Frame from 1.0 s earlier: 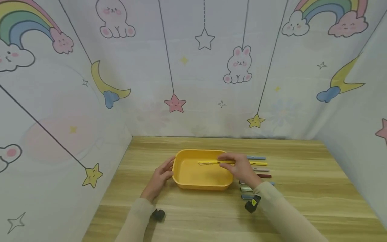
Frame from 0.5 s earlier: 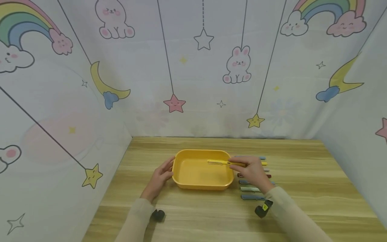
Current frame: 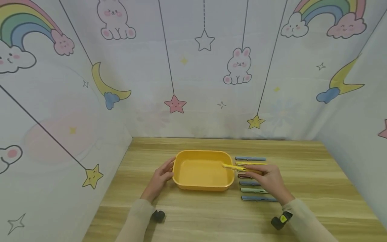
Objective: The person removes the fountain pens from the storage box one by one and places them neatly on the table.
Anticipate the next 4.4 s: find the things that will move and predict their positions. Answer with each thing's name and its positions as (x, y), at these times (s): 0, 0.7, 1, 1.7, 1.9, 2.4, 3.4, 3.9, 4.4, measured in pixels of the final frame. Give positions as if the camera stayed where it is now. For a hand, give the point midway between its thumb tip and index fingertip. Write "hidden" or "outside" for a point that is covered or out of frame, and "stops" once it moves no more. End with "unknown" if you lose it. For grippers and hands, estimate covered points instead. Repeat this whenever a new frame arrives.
yellow fountain pen: (241, 169) (256, 186) (259, 191) (262, 202) (262, 203) (261, 206) stops
right hand: (241, 169) (256, 185) (259, 190) (262, 201) (262, 202) (261, 205) (261, 206) (261, 204) (261, 191)

